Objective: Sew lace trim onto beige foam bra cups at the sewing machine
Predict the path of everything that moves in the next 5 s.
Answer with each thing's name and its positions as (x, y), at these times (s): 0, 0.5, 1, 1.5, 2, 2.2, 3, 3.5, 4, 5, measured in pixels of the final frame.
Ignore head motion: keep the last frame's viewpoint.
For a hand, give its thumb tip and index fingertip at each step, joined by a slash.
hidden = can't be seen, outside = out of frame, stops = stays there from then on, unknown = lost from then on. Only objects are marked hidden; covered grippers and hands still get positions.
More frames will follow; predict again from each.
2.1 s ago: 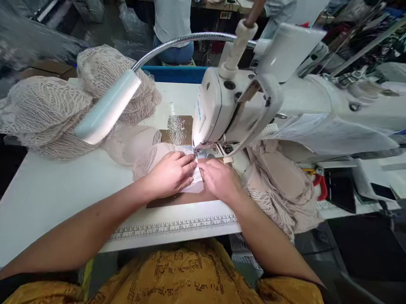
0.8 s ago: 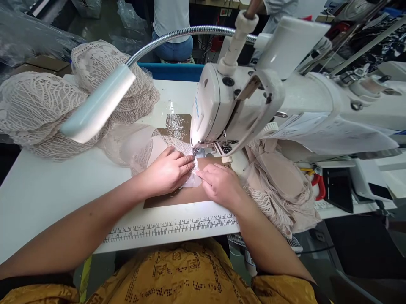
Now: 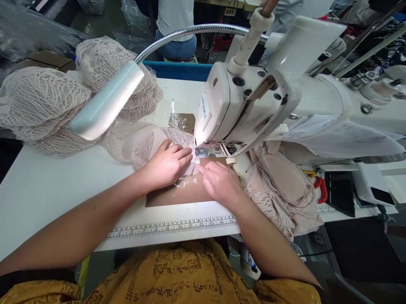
beige lace foam bra cup: (162, 149) (154, 144) (143, 146) (169, 193) (165, 200) (164, 202) (165, 220) (172, 211) (170, 213) (169, 226)
metal thread snips: hidden hidden (231, 180) (215, 175) (206, 178) (198, 179) (183, 182) (195, 178) (195, 183) (177, 187)
left hand: (186, 163)/(194, 158) (186, 160)/(189, 148) (172, 154)/(178, 150) (172, 180)/(177, 156) (171, 180)/(172, 175) (172, 178)/(173, 179) (179, 194)/(166, 199) (153, 182)/(162, 174) (154, 195)/(156, 189) (170, 190)/(168, 193)
right hand: (206, 174)/(195, 166) (207, 173)/(195, 164) (232, 186)/(232, 180) (221, 179)/(214, 173) (206, 183)/(196, 171) (192, 182)/(184, 172) (180, 186)/(176, 184) (184, 184)/(189, 186) (187, 191)/(191, 190) (170, 192)/(166, 186)

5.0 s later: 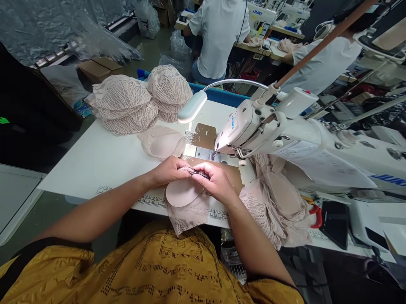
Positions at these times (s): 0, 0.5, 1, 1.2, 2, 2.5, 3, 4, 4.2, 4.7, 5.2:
beige lace foam bra cup: (187, 200) (188, 196) (215, 192) (215, 196) (213, 195) (212, 197) stops
beige lace foam bra cup: (162, 142) (162, 142) (167, 168) (173, 175) (168, 185) (171, 188) (173, 191) (177, 187) (176, 187) (175, 192) (176, 183)
metal thread snips: (199, 173) (209, 172) (219, 178) (208, 165) (205, 163) (200, 167) (203, 166) (205, 162) (205, 162) (201, 166) (208, 164)
left hand: (193, 174)/(189, 178) (185, 157)/(177, 159) (187, 154)/(185, 153) (194, 158)/(192, 159) (192, 168)/(191, 171) (195, 170)/(193, 173) (185, 175)/(186, 175) (194, 167)/(193, 169) (194, 166)/(196, 170) (196, 169)/(195, 173) (192, 160)/(192, 163)
right hand: (193, 175)/(191, 171) (196, 173)/(196, 163) (214, 178)/(210, 180) (199, 168)/(199, 164) (203, 163)/(197, 159) (195, 169)/(193, 165) (195, 167)/(196, 168) (200, 163)/(196, 160) (205, 162)/(198, 159) (196, 166)/(195, 165) (198, 168)/(198, 161)

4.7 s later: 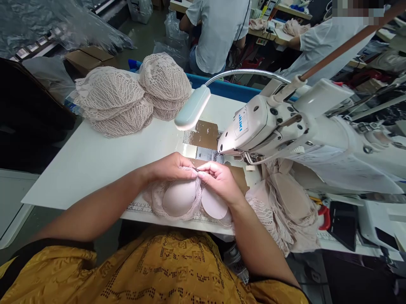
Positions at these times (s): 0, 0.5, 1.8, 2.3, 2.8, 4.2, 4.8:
beige lace foam bra cup: (216, 205) (218, 205) (155, 52) (161, 73) stops
beige lace foam bra cup: (176, 198) (176, 187) (72, 36) (113, 97) (111, 90) stops
metal thread snips: (203, 171) (211, 169) (159, 78) (206, 180) (306, 206) (174, 214) (217, 192)
beige lace foam bra cup: hidden hidden hidden hidden hidden (135, 230) (119, 217)
beige lace foam bra cup: hidden hidden hidden hidden hidden (160, 192) (168, 181)
left hand: (198, 175)/(196, 178) (193, 165)/(193, 168) (49, 21)/(52, 22) (135, 98)/(128, 78) unknown
right hand: (198, 172)/(197, 170) (200, 174)/(200, 165) (161, 82)/(152, 79) (210, 181)/(199, 175) (302, 205)/(301, 202) (173, 214)/(165, 198) (214, 190)/(212, 182)

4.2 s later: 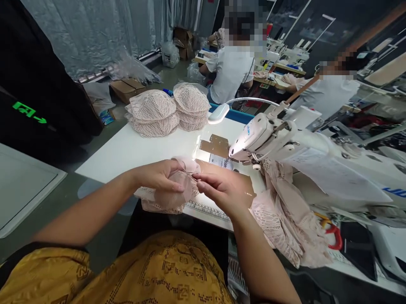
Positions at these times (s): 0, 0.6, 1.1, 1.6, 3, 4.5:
metal thread snips: (202, 178) (228, 188) (246, 187) stops
beige lace foam bra cup: (166, 194) (153, 187) (209, 216) (273, 212) (210, 197) (198, 198)
beige lace foam bra cup: (187, 171) (193, 165) (198, 169) (153, 158) stops
left hand: (186, 190)/(198, 178) (168, 172)/(179, 164) (207, 169)/(210, 167) (174, 187)/(178, 159) (201, 184)/(199, 195) (192, 206)/(200, 174)
right hand: (198, 184)/(190, 177) (225, 187)/(223, 182) (206, 204)/(202, 199) (248, 212)/(245, 208) (218, 190)/(214, 197) (206, 201)/(203, 198)

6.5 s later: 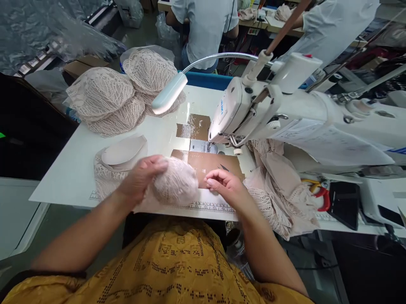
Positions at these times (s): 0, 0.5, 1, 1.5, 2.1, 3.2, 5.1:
beige lace foam bra cup: (173, 183) (183, 157) (185, 165) (188, 152) (188, 147) (159, 167) (119, 164)
beige lace foam bra cup: (119, 164) (119, 164) (119, 164) (119, 164) (119, 164) (111, 187) hidden
left hand: (171, 164)/(169, 171) (208, 164)/(203, 170) (204, 163)/(208, 161) (205, 156)/(209, 153) (204, 153)/(209, 146) (102, 183)/(115, 182) (143, 188)/(139, 163)
right hand: (207, 181)/(205, 180) (224, 164)/(217, 162) (213, 168)/(204, 166) (215, 162)/(206, 155) (216, 164)/(205, 156) (200, 178)/(197, 164) unknown

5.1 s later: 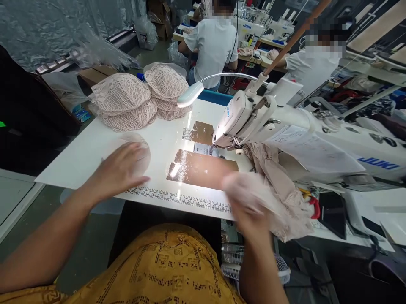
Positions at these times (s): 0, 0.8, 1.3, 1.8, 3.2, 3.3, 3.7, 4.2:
beige lace foam bra cup: hidden (188, 201) (191, 195) (194, 187) (189, 190) (191, 188) (191, 181) (189, 149)
left hand: (151, 178)/(150, 156) (174, 204)/(187, 165) (170, 193)/(178, 189) (173, 188)/(192, 181) (194, 179)/(192, 182) (196, 175)/(193, 182) (193, 157)/(189, 163) (204, 157)/(202, 163)

